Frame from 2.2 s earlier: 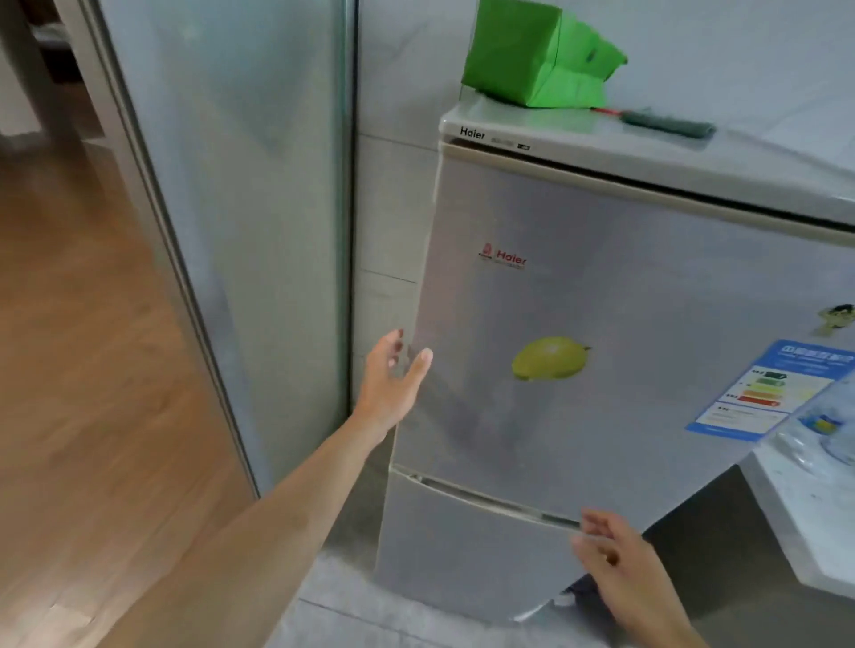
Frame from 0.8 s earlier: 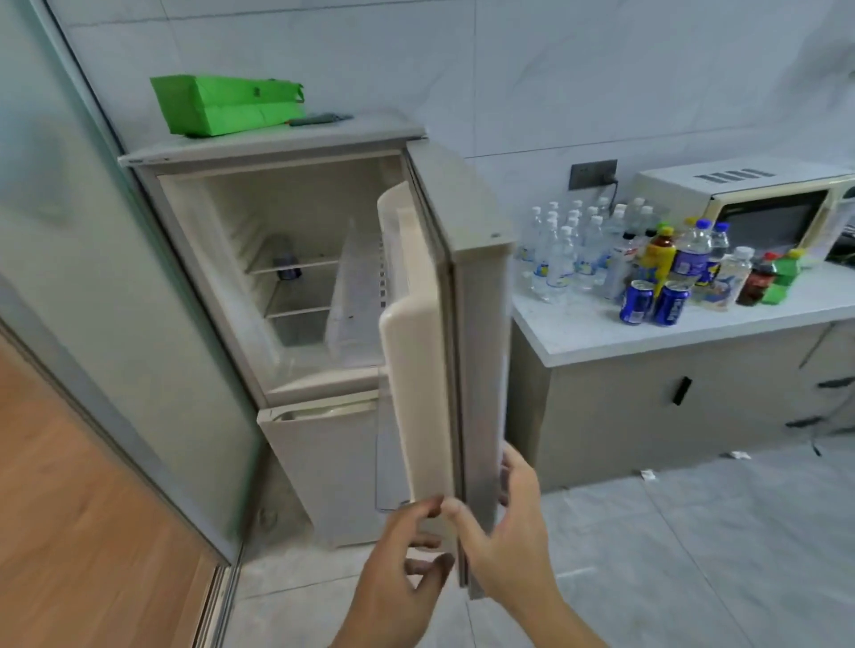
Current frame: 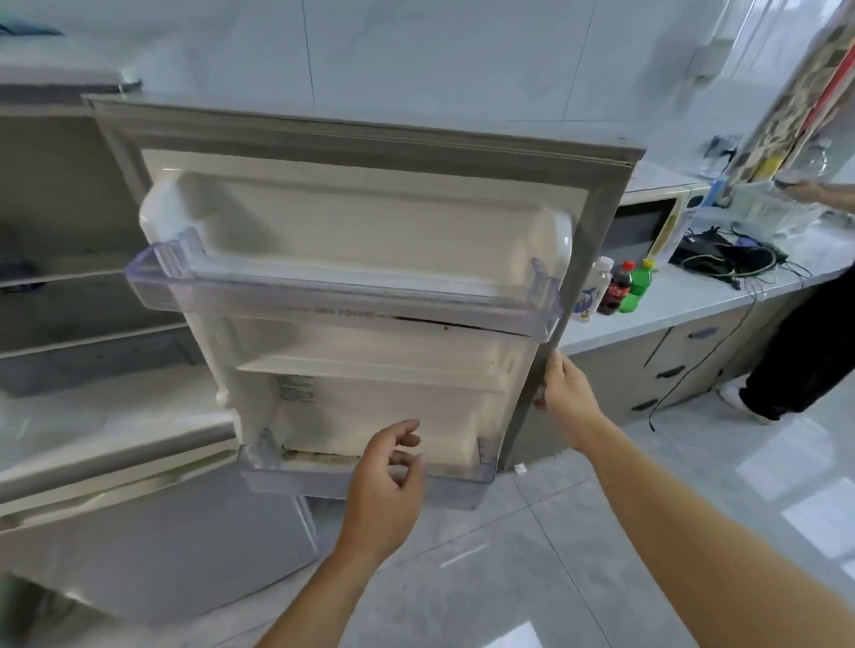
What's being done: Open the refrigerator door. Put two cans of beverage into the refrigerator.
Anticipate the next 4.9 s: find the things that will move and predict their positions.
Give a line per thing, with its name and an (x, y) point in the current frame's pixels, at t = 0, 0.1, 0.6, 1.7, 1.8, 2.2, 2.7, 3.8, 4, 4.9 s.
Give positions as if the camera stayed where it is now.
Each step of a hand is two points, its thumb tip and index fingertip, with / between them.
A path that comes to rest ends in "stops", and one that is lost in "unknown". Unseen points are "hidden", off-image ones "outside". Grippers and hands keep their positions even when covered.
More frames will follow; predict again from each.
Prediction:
grey upper refrigerator door: (367, 307) (359, 300) (313, 354) stops
blue Pepsi can: (502, 315) (502, 315) (502, 315) (501, 316) (501, 316) (504, 316) (559, 365) outside outside outside
blue Pepsi can: (535, 317) (535, 317) (535, 317) (539, 313) (539, 312) (540, 314) (567, 336) outside outside (26, 449)
left hand: (418, 455)/(420, 426) (434, 433)/(436, 405) (531, 393)/(528, 372) (519, 324)/(477, 309) (519, 323)/(477, 307) (522, 321)/(497, 305) (577, 360)/(542, 355) outside outside outside
right hand: (553, 350)/(528, 370) (548, 331)/(525, 345) (541, 321)/(527, 314) (536, 319)/(540, 297) (534, 319)/(538, 296) (535, 324)/(540, 302) (567, 345)/(562, 321) outside/(342, 637) outside outside/(11, 424)

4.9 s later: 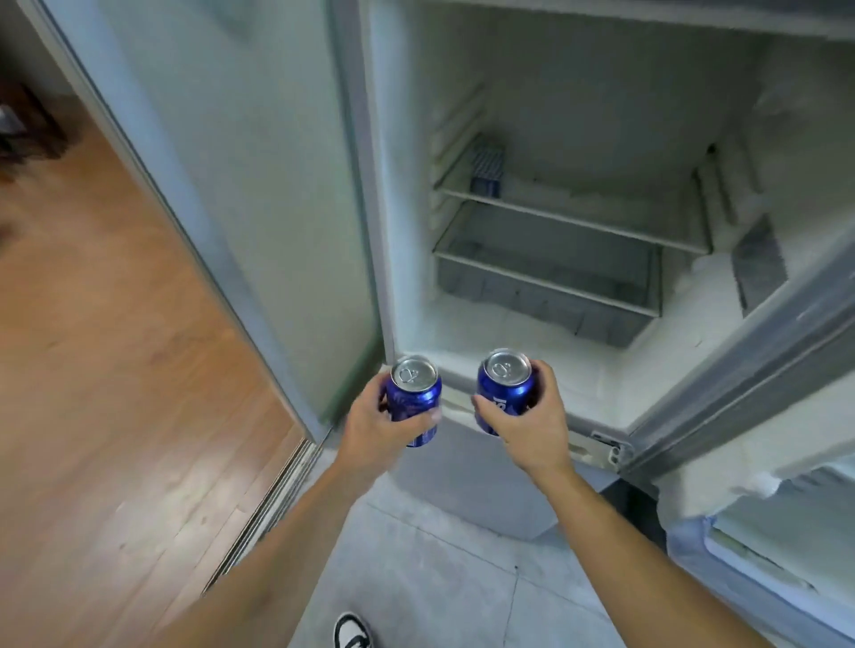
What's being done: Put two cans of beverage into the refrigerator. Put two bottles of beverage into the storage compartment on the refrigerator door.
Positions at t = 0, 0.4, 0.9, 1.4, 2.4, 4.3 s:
blue Pepsi can: (414, 397) (458, 268) (462, 231) (467, 213) (464, 204) hidden
blue Pepsi can: (505, 389) (545, 290) (505, 217) (504, 213) hidden hidden
left hand: (441, 418)/(414, 378) (484, 287)/(459, 255) (483, 251)/(462, 221) (483, 223)/(462, 204) (471, 265)/(470, 245) unknown
right hand: (472, 401)/(510, 363) (513, 297)/(553, 273) (485, 233)/(505, 212) (494, 221)/(487, 219) (527, 266)/(522, 258) unknown

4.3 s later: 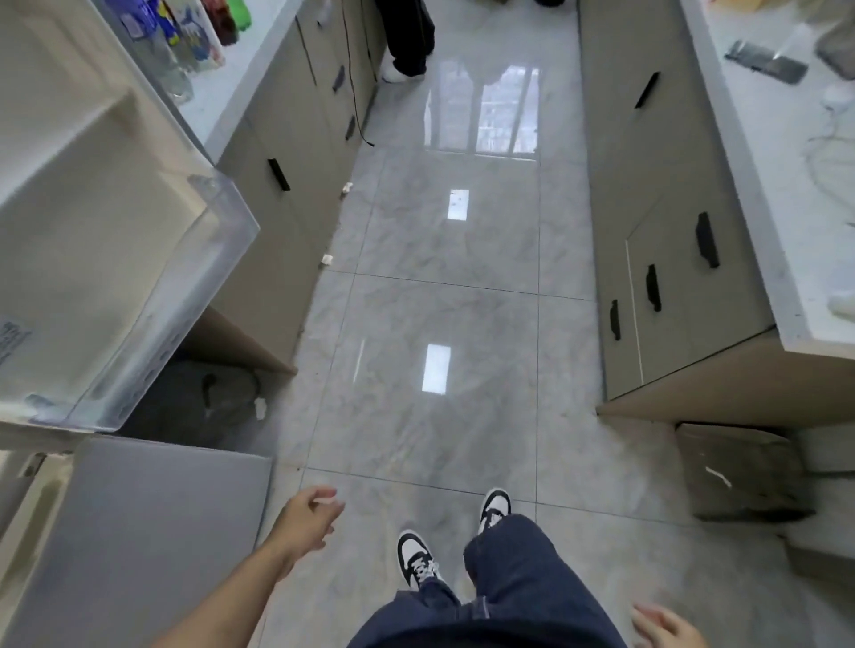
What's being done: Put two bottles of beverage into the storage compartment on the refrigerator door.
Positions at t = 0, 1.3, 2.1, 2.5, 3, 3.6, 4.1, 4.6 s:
small cola bottle with red cap: (220, 19) (220, 19) (220, 19) (220, 19) (212, 13) (266, 43) (329, 97) (430, 168)
small green bottle with yellow cap: (239, 12) (239, 12) (239, 12) (239, 12) (230, 4) (244, 28) (290, 53) (338, 130)

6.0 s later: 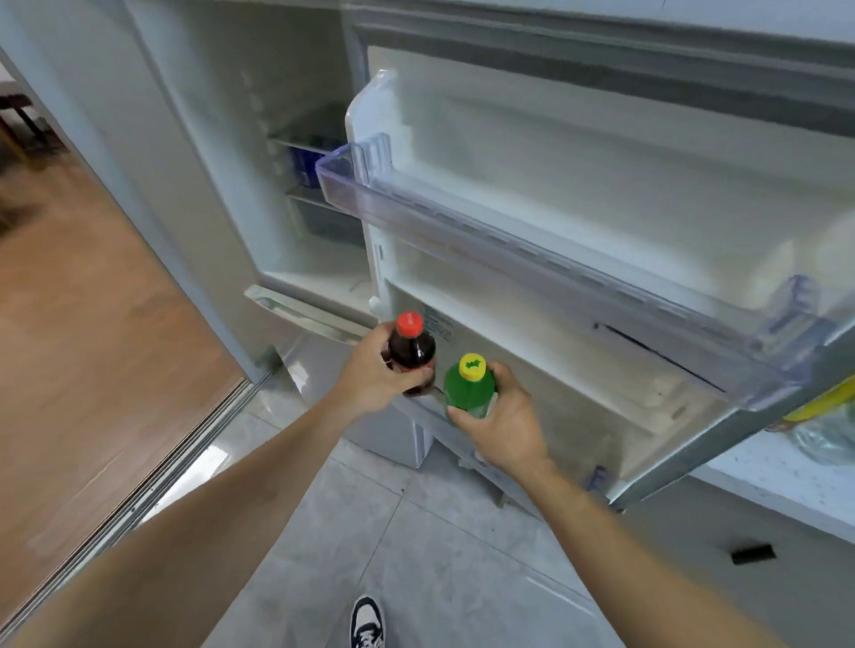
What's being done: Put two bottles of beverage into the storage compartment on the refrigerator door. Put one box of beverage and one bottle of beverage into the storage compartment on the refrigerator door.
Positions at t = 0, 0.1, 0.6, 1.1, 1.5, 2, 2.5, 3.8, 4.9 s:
small green bottle with yellow cap: (469, 387) (463, 383) (445, 383) stops
left hand: (431, 374)/(414, 332) (428, 363)/(415, 329) (410, 381)/(413, 338) (392, 359)/(385, 326) (450, 500)/(457, 469) outside outside (783, 592)/(769, 574) outside
right hand: (446, 407)/(472, 368) (438, 399)/(465, 365) (420, 395)/(449, 365) (436, 401)/(469, 373) (579, 628)/(606, 613) outside outside outside outside

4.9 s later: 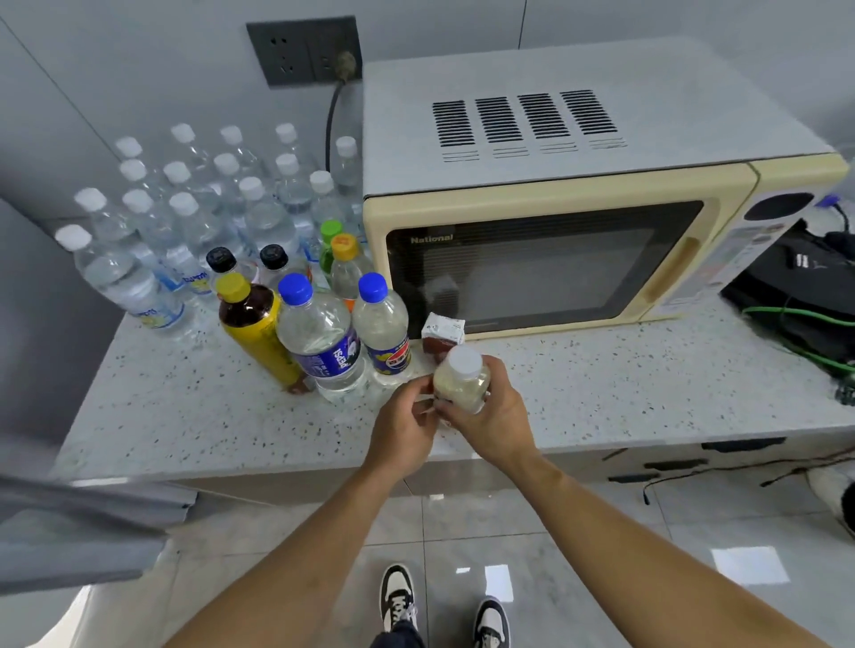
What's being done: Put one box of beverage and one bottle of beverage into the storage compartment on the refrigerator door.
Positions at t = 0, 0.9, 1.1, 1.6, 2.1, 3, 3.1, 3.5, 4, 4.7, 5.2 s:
small white and brown drink carton: (442, 337) (431, 422) (357, 487) outside outside outside outside outside outside stops
pale drink bottle with white cap: (461, 382) (516, 405) (439, 445) outside outside outside outside outside outside stops
left hand: (439, 410)/(436, 378) (445, 421)/(418, 420) (373, 487)/(347, 466) outside outside outside outside outside outside outside outside
right hand: (432, 406)/(468, 364) (493, 428)/(525, 383) (418, 474)/(446, 420) outside outside outside outside outside outside outside outside

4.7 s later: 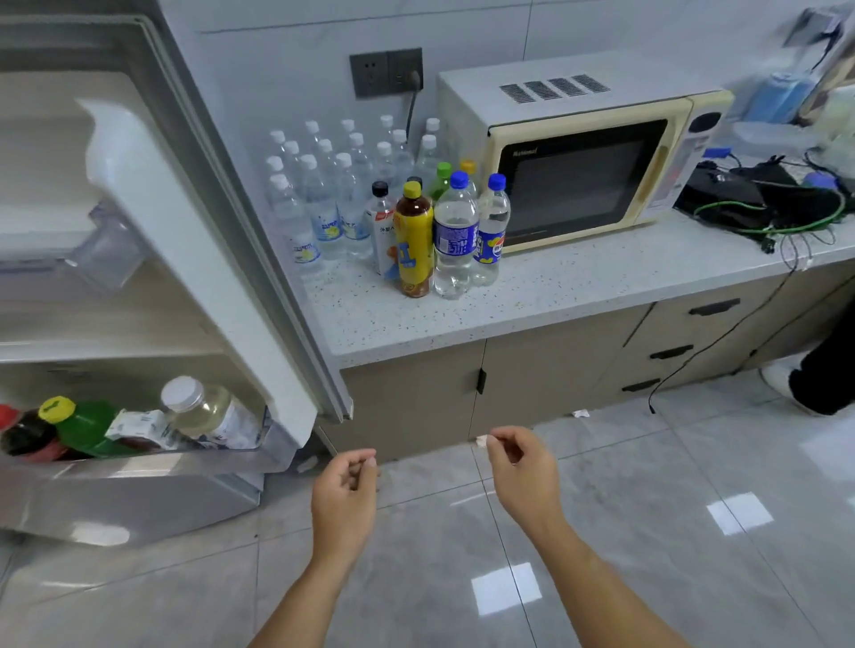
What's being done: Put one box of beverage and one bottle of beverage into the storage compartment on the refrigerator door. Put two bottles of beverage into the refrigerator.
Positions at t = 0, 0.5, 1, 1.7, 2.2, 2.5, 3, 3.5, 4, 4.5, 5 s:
yellow-label tea bottle: (414, 240) (414, 240) (414, 240) (415, 241) (404, 254) (390, 264) (385, 276) (383, 336) (366, 522) outside outside
large clear bottle with blue cap and purple-blue label: (456, 236) (456, 236) (456, 236) (454, 240) (455, 249) (453, 250) (455, 255) (470, 297) (423, 409) (274, 583) outside
left hand: (369, 464)/(375, 456) (403, 437)/(407, 429) (406, 295)/(400, 287) (426, 201)/(413, 195) (403, 213)/(404, 209) (400, 227)/(381, 214) (419, 271)/(385, 251) (425, 316)/(391, 312) (414, 483)/(365, 491) outside outside
right hand: (491, 441)/(487, 440) (531, 427)/(526, 425) (494, 292)/(495, 288) (447, 193)/(457, 176) (452, 197)/(458, 195) (444, 220)/(455, 195) (434, 256)/(462, 217) (460, 300)/(473, 254) (434, 436)/(413, 378) outside/(229, 578) outside

